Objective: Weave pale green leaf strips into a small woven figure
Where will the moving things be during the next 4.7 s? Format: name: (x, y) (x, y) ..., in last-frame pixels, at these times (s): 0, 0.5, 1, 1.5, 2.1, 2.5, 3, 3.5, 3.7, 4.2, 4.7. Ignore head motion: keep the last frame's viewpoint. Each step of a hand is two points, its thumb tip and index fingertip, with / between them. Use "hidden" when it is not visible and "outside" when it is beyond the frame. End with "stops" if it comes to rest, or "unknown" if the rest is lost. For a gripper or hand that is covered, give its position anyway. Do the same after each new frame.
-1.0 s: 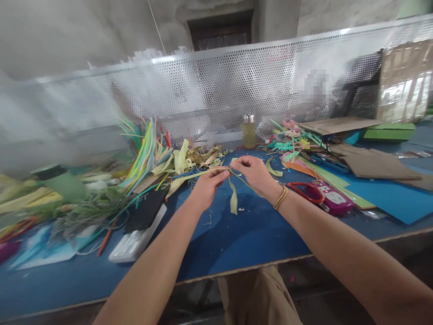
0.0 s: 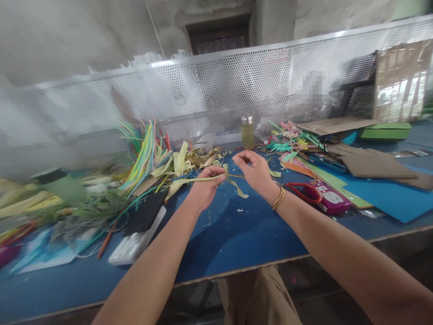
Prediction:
left hand: (228, 178)/(222, 173) (227, 178)/(222, 174) (224, 174)/(222, 171) (223, 173)/(223, 170) (226, 176)/(222, 173) (228, 178)/(227, 175) (224, 172)/(221, 168) stops
right hand: (235, 158)/(236, 164) (237, 158)/(236, 164) (232, 162)/(227, 165) (230, 166)/(228, 168) (230, 168)/(227, 167) (230, 169)/(222, 172) (229, 171)/(231, 174) (229, 169)/(231, 172) stops

